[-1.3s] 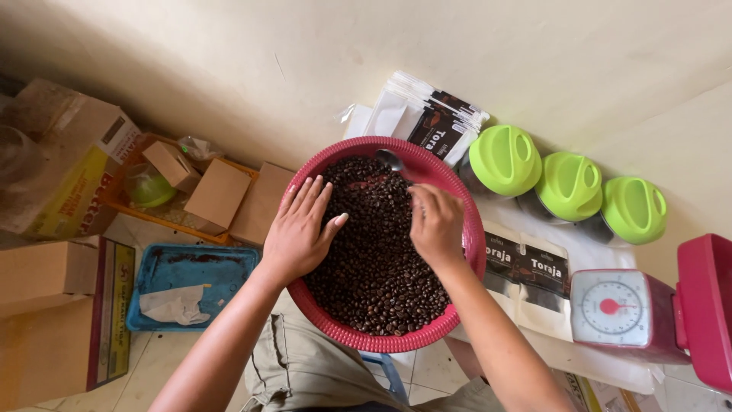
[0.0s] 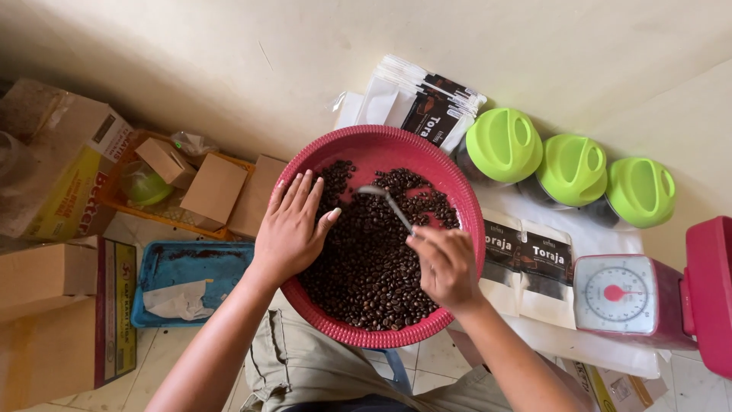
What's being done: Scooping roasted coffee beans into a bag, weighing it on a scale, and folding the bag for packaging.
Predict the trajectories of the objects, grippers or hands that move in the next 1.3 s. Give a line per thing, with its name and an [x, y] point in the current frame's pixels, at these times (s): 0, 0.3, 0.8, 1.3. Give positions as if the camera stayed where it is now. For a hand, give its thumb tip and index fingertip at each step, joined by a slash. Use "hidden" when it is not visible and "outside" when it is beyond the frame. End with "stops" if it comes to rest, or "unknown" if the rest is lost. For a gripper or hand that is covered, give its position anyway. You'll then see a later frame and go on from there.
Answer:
metal spoon: [392, 204] [390, 165] [402, 187] [385, 214]
right hand: [421, 245]/[407, 241] [405, 193]/[396, 186] [429, 223]/[416, 220] [410, 245]/[396, 242]

